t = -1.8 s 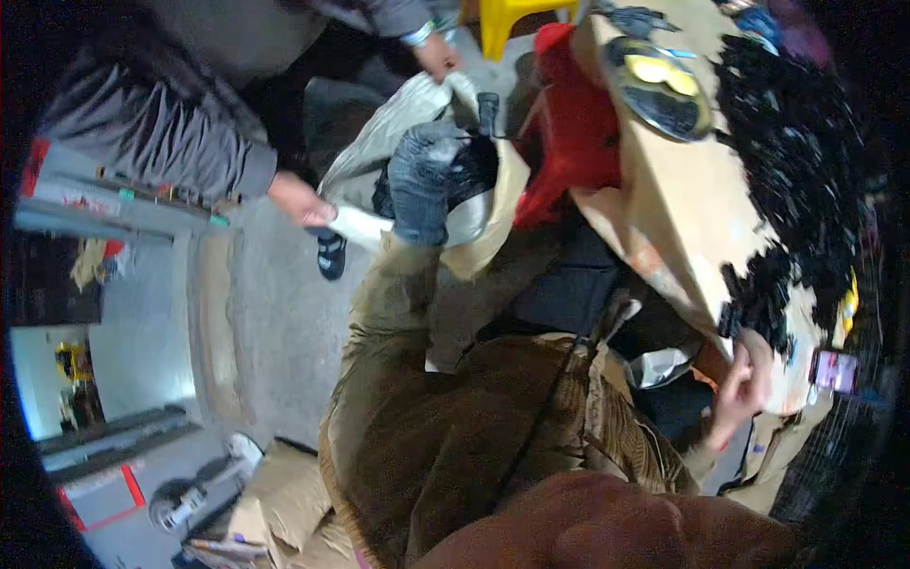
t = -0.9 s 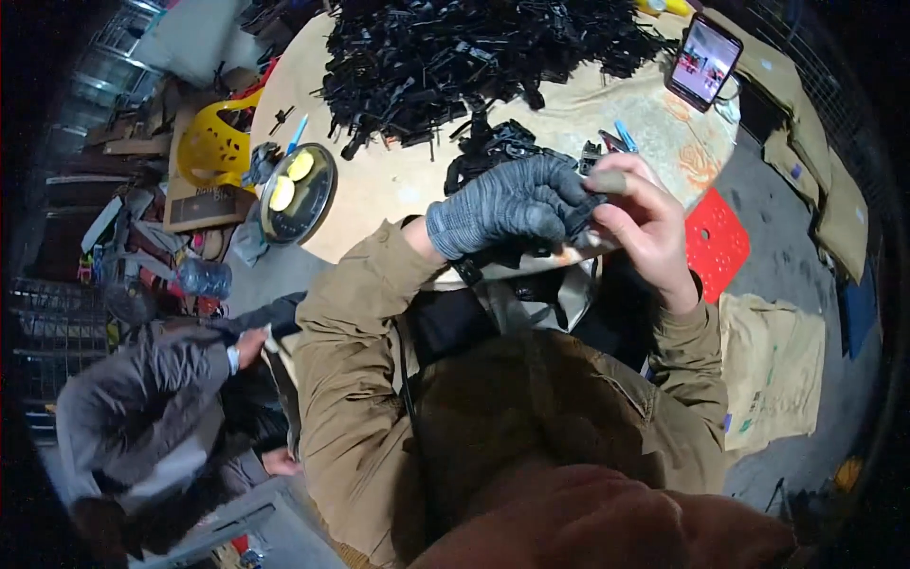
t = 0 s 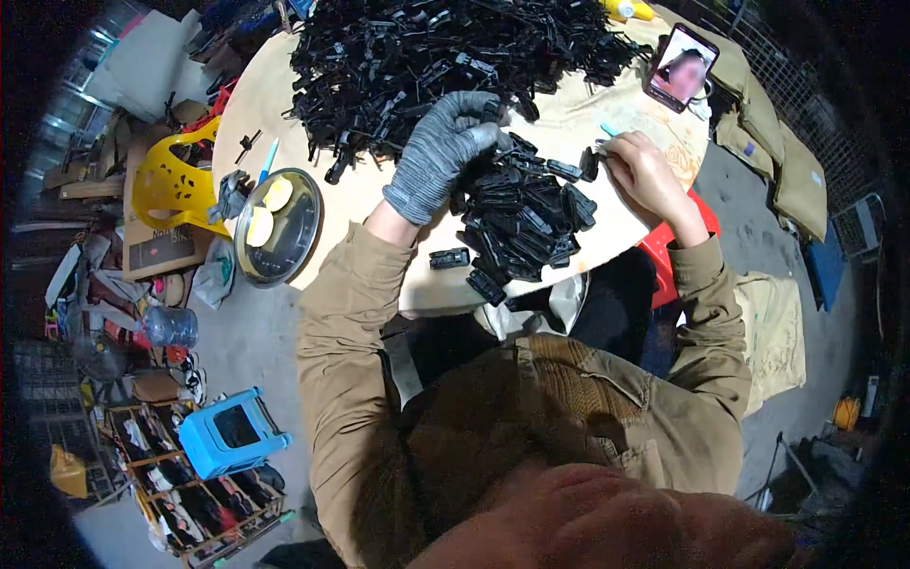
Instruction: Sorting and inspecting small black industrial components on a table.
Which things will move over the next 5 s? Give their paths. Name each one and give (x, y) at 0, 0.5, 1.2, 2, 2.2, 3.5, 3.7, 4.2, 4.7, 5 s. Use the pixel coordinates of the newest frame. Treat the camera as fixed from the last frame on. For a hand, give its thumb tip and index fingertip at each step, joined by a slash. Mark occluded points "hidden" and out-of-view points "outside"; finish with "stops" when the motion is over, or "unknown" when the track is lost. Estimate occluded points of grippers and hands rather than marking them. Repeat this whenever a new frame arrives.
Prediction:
small blue-handled trimming knife: (609, 132) hidden hidden hidden hidden (499, 131) (491, 137) (493, 129) (496, 119) (498, 112)
black plastic clip: (496, 112) (481, 102) (483, 105) (485, 107) (477, 110) hidden hidden hidden hidden hidden
black plastic clip: hidden hidden hidden hidden hidden hidden (479, 134) (492, 112) (500, 119) (485, 113)
left hand: (495, 131)/(496, 107) (490, 118)/(481, 88) (483, 115)/(476, 97) (500, 128)/(487, 78) (498, 125)/(485, 79) (478, 125)/(489, 118) (466, 138)/(477, 126) (487, 133)/(492, 106) (488, 134)/(494, 120) (491, 131)/(482, 116)
right hand: (615, 163)/(613, 155) (537, 90)/(524, 92) (491, 111)/(491, 128) (495, 119)/(500, 113) (496, 112)/(494, 117) (498, 144)/(495, 120) (490, 149)/(497, 126) (505, 107)/(507, 115) (510, 125)/(496, 103) (507, 116)/(496, 100)

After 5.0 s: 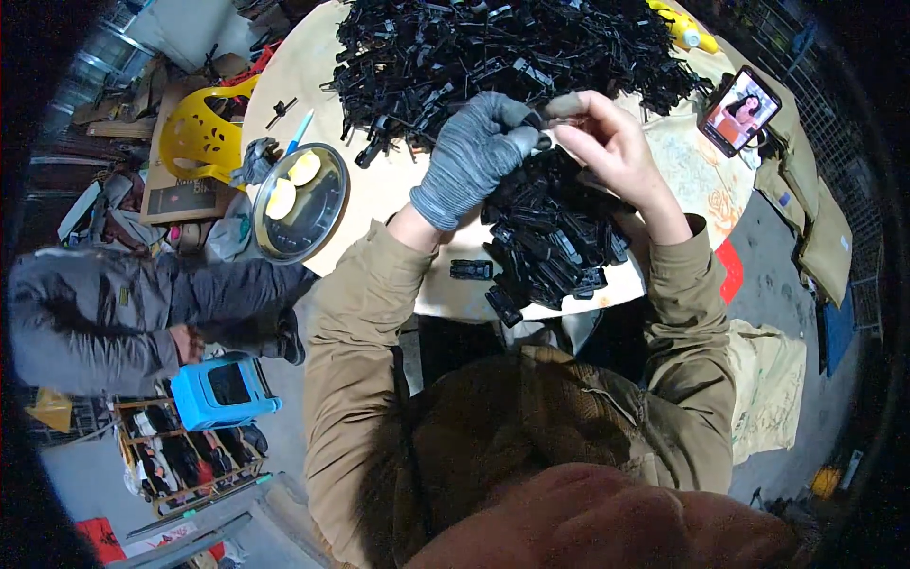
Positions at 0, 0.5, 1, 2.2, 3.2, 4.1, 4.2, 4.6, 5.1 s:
small blue-handled trimming knife: (549, 125) (551, 125) (553, 125) hidden (594, 109) (565, 121) (575, 110) hidden hidden
black plastic clip: hidden hidden hidden hidden (569, 108) (532, 120) (515, 110) (522, 122) (533, 124)
left hand: (538, 146)/(532, 127) (537, 138)/(531, 108) (495, 96)/(503, 70) (541, 142)/(534, 117) (535, 122)/(541, 106) (550, 143)/(546, 98) (536, 131)/(532, 87) (545, 139)/(533, 106) (551, 145)/(526, 73)
right hand: (558, 133)/(549, 113) (548, 132)/(547, 140) (558, 128)/(560, 112) (543, 136)/(549, 156) (588, 127)/(596, 109) (566, 129)/(561, 94) (574, 116)/(564, 96) (547, 131)/(540, 138) (543, 137)/(544, 113)

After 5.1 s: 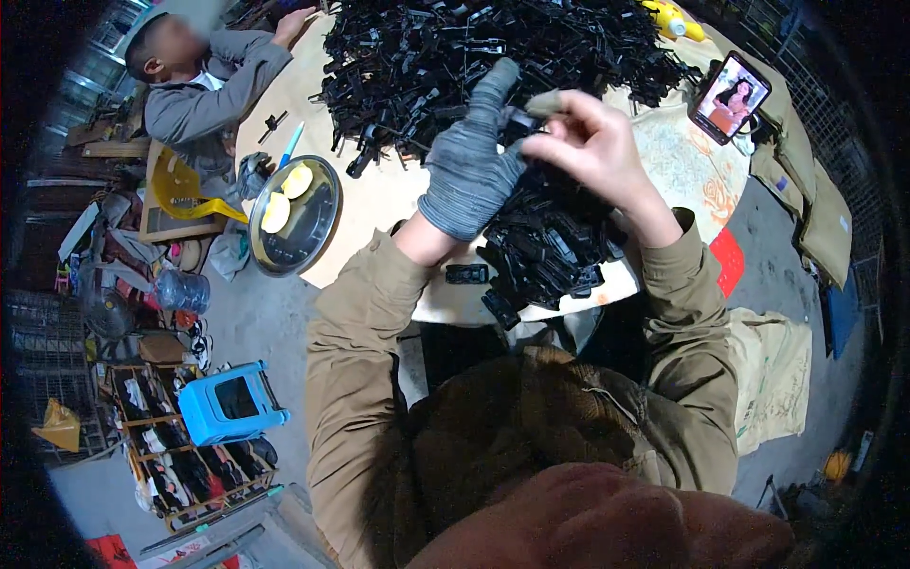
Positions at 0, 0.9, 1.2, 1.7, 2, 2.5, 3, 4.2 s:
small blue-handled trimming knife: hidden (552, 126) (561, 127) (572, 128) (577, 129) (577, 123) (559, 125) hidden
black plastic clip: (520, 125) (530, 126) (519, 124) (548, 122) hidden hidden hidden hidden
black plastic clip: hidden hidden hidden hidden hidden (553, 116) (506, 109) (516, 130)
left hand: (540, 145)/(510, 74) (534, 150)/(516, 131) (535, 139)/(523, 99) (538, 142)/(537, 114) (550, 184)/(557, 154) (518, 135)/(513, 93) (508, 131)/(508, 87) (532, 147)/(525, 109)
right hand: (531, 137)/(531, 113) (556, 122)/(540, 106) (543, 131)/(540, 136) (546, 129)/(550, 146) (580, 133)/(571, 110) (570, 128)/(569, 111) (568, 126)/(557, 101) (537, 137)/(537, 153)

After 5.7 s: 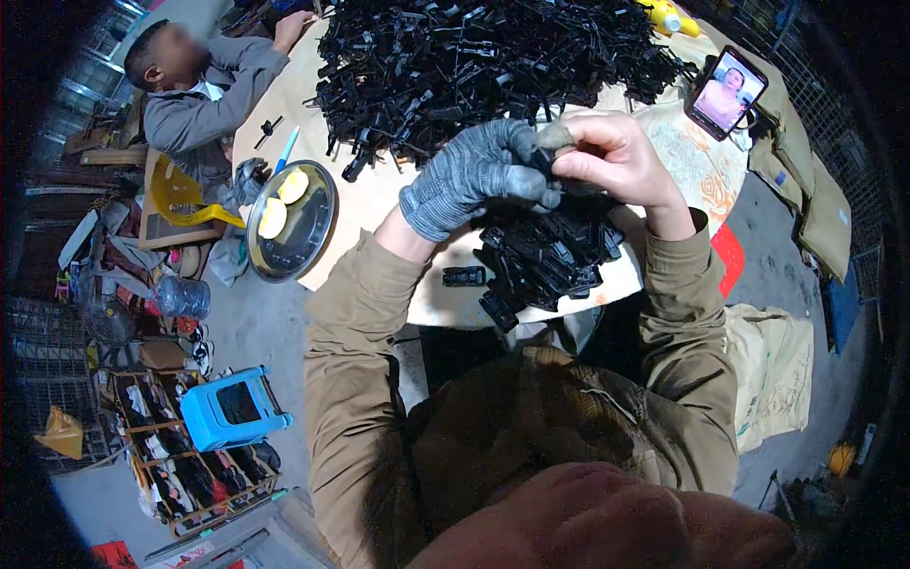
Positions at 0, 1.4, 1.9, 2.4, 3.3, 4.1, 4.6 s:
left hand: (542, 184)/(547, 163) (535, 168)/(546, 142) (554, 172)/(528, 82) (529, 140)/(500, 87) (485, 107)/(505, 81) (531, 143)/(526, 112) (529, 140)/(528, 116)
right hand: (555, 162)/(541, 145) (589, 140)/(579, 124) (537, 127)/(541, 125) (536, 126)/(530, 127) (549, 133)/(550, 120) (539, 136)/(542, 159) (536, 129)/(536, 148)

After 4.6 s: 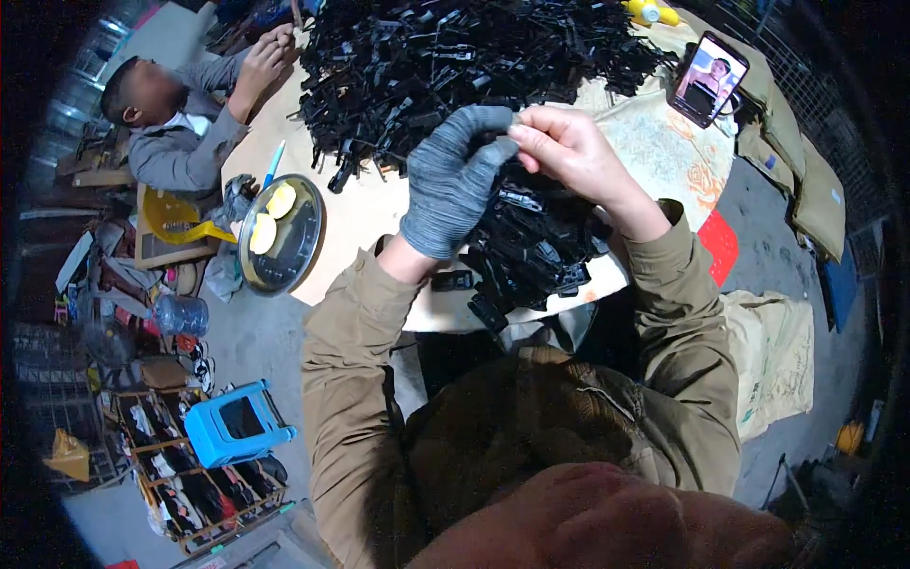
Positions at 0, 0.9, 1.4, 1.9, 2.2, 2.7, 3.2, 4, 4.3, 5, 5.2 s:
black plastic clip: hidden hidden hidden hidden hidden hidden hidden hidden hidden (525, 94) (471, 113)
left hand: (507, 143)/(504, 119) (515, 121)/(519, 109) (547, 124)/(549, 113) (560, 134)/(563, 121) (569, 142)/(571, 129) (577, 129)/(579, 111) (553, 113)/(555, 83) (493, 130)/(502, 82) (499, 161)/(509, 116) (499, 130)/(495, 96) (488, 132)/(509, 98)
right hand: (513, 132)/(515, 150) (554, 50)/(554, 56) (538, 34)/(539, 41) (534, 39)/(536, 44) (556, 33)/(551, 39) (583, 61)/(583, 64) (714, 223)/(720, 229) (662, 126)/(665, 115) (598, 104)/(602, 96) (561, 108)/(545, 79) (516, 132)/(490, 115)

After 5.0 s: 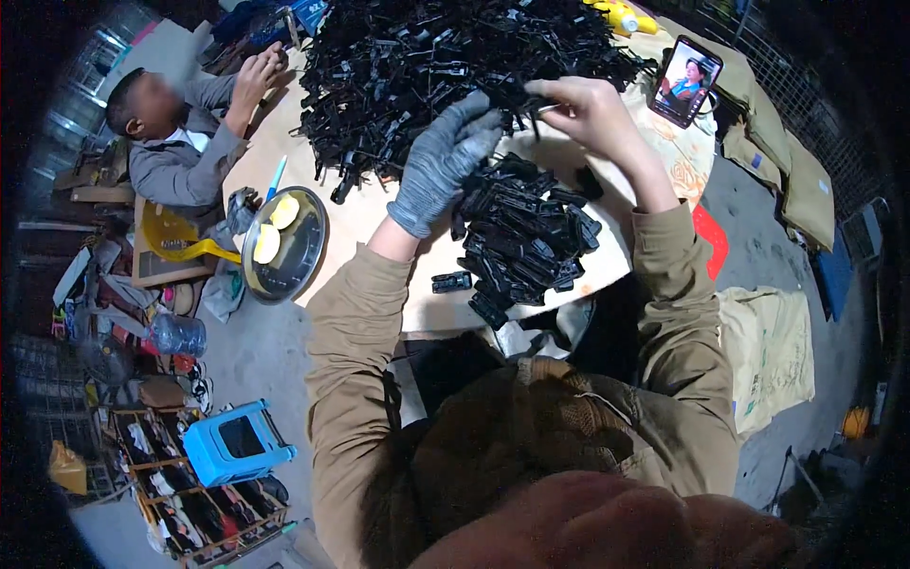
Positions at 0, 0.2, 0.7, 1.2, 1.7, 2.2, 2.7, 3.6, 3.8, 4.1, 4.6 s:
small blue-handled trimming knife: hidden hidden hidden hidden hidden hidden hidden (653, 285) (696, 349) (491, 152) hidden
black plastic clip: (515, 102) (466, 120) (476, 122) (470, 127) (471, 140) (479, 133) (488, 141) hidden hidden hidden hidden
black plastic clip: hidden hidden hidden hidden hidden hidden hidden (459, 133) (443, 122) (433, 126) (471, 125)
left hand: (492, 135)/(488, 106) (483, 136)/(501, 106) (489, 144)/(463, 92) (491, 143)/(468, 116) (491, 145)/(477, 126) (490, 142)/(478, 119) (494, 149)/(490, 128) (474, 141)/(467, 114) (456, 135)/(442, 107) (427, 136)/(430, 96) (478, 142)/(464, 91)
right hand: (549, 115)/(533, 89) (507, 138)/(484, 122) (504, 121)/(493, 113) (495, 132)/(492, 140) (493, 137)/(494, 150) (501, 136)/(497, 144) (498, 145)/(503, 159) (784, 429)/(761, 426) (781, 449)/(766, 454) (493, 172)/(488, 136) (489, 146)/(501, 133)

